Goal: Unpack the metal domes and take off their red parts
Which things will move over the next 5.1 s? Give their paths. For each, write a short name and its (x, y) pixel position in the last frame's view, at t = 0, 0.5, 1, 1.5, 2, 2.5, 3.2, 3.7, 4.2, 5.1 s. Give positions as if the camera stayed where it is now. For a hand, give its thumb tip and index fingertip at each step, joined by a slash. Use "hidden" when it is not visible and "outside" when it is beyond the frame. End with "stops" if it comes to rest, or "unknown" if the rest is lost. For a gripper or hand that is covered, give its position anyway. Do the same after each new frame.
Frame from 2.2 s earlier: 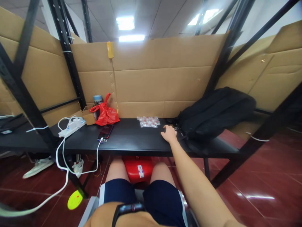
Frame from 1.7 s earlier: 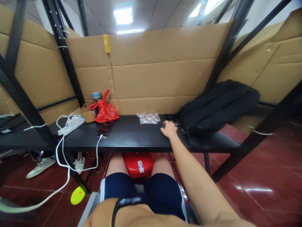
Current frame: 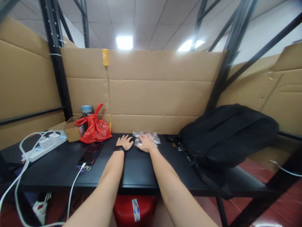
small clear plastic bag: hidden hidden (138, 143) (136, 141) (133, 142) (135, 141) (139, 138) (138, 133) (141, 130) (121, 132)
left hand: (134, 141)/(133, 137) (133, 141)/(130, 137) (132, 141)/(129, 137) (131, 137)/(130, 135) (128, 135)/(128, 135) (131, 134)/(132, 137) (135, 147)/(137, 138) (135, 133)/(135, 134) (137, 137)/(139, 136) (125, 136)/(123, 134)
right hand: (138, 144)/(138, 139) (138, 143)/(139, 139) (137, 145)/(138, 139) (134, 142)/(135, 138) (133, 145)/(132, 141) (137, 141)/(134, 141) (141, 130)/(140, 130) (141, 132)/(142, 128) (142, 131)/(143, 127) (154, 149)/(153, 144)

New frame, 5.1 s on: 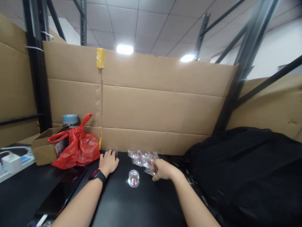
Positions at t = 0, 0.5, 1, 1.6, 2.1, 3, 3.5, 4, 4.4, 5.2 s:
metal dome with red part: (154, 168) (154, 165) (149, 164) (145, 178) stops
metal dome with red part: hidden hidden hidden hidden hidden hidden (146, 160) (143, 164) (143, 172) (143, 172)
small clear plastic bag: (111, 153) (114, 147) (114, 148) (114, 153) (114, 153) hidden hidden hidden hidden hidden
small clear plastic bag: (151, 170) (153, 170) (150, 173) (148, 162) (148, 154) (117, 152) hidden hidden hidden hidden
small clear plastic bag: hidden hidden hidden hidden hidden hidden (144, 161) (143, 165) (147, 159) (129, 152)
left hand: (117, 157)/(115, 153) (116, 157)/(116, 154) (117, 156)/(116, 154) (117, 156)/(117, 152) (130, 162)/(134, 152) (117, 156)/(117, 154) (118, 157)/(119, 156) (121, 159)/(122, 158) (122, 159)/(125, 155) (131, 160)/(132, 160)
right hand: (155, 181)/(153, 172) (155, 170)/(153, 171) (151, 167)/(147, 164) (150, 158)/(147, 157) (149, 152)/(150, 147) (147, 167)/(143, 163) (149, 164)/(144, 161) (146, 157)/(147, 158) (149, 152)/(149, 155) (141, 158)/(138, 158)

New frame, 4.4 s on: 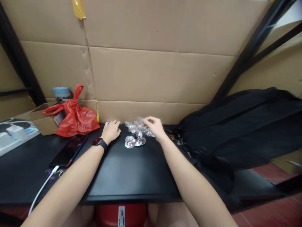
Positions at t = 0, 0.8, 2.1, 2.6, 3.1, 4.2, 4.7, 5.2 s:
metal dome with red part: hidden hidden (140, 126) (134, 128) (133, 137) hidden (134, 134) (134, 137)
small clear plastic bag: (140, 124) (124, 120) (114, 124) (108, 124) (108, 124) hidden hidden hidden
small clear plastic bag: hidden hidden (139, 125) (135, 125) (129, 122) (114, 121) stops
left hand: (119, 128)/(122, 125) (126, 128)/(128, 128) (114, 128)/(116, 125) (127, 130)/(133, 123) (128, 128)/(129, 128) (115, 128)/(115, 126) (115, 129)/(116, 126) (114, 125)/(116, 122)
right hand: (142, 120)/(143, 122) (135, 125)/(133, 126) (144, 123)/(141, 120) (140, 123)/(143, 117) (137, 123)/(136, 120) (125, 130)/(121, 127) (135, 138)/(132, 132) (154, 137)/(148, 130)

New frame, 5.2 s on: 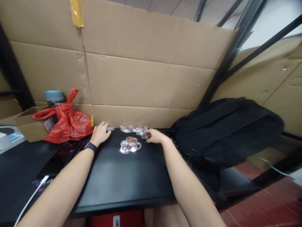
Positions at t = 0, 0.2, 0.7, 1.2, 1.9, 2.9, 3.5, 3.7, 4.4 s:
metal dome with red part: (147, 135) (147, 134) (136, 132) (134, 139) (134, 139) (134, 139) hidden hidden hidden
small clear plastic bag: (145, 136) (145, 134) (136, 133) (142, 125) (129, 129) (109, 128) stops
left hand: (109, 130)/(111, 127) (108, 129)/(110, 127) (110, 129)/(112, 127) (116, 131)/(120, 127) (127, 134)/(127, 136) (108, 131)/(110, 126) (110, 129)/(111, 128) (109, 130)/(111, 128) (106, 132)/(111, 125)
right hand: (148, 141)/(143, 135) (149, 138)/(144, 134) (140, 127)/(136, 124) (146, 120)/(146, 116) (135, 125)/(134, 122) (143, 133)/(140, 130) (140, 125)/(137, 120) (140, 124)/(137, 120) (138, 125)/(135, 123)

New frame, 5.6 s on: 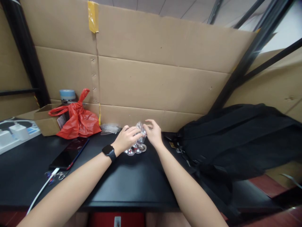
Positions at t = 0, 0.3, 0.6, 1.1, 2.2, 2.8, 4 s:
metal dome with red part: (142, 134) (136, 143) stops
metal dome with red part: hidden hidden (150, 131) (151, 132) (153, 148) stops
small clear plastic bag: (140, 131) (136, 130) (117, 121) (113, 127) (110, 127) hidden hidden
small clear plastic bag: hidden hidden (148, 132) (150, 133) (142, 127) (113, 126) (108, 127)
left hand: (138, 137)/(141, 136) (135, 135)/(135, 136) (118, 126)/(119, 126) (116, 130)/(111, 131) (136, 136)/(140, 134) (117, 130)/(114, 126) (128, 136)/(129, 131)
right hand: (144, 125)/(145, 122) (143, 126)/(145, 120) (150, 133)/(148, 128) (153, 133)/(151, 130) (146, 123)/(148, 121) (140, 131)/(138, 131) (149, 127)/(150, 129)

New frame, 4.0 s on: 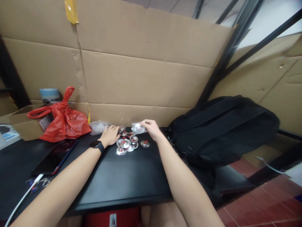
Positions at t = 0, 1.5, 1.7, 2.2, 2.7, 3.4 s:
metal dome with red part: (137, 128) (137, 137) (135, 141) (134, 161) stops
metal dome with red part: (121, 130) (125, 136) (125, 136) (123, 135) (124, 133) (121, 140)
small clear plastic bag: (121, 129) (124, 136) (124, 136) (124, 135) (124, 133) (123, 130)
left hand: (120, 134)/(120, 129) (124, 131)/(125, 133) (124, 131)/(125, 132) (124, 127)/(126, 128) (124, 124)/(124, 125) (121, 122)/(121, 124)

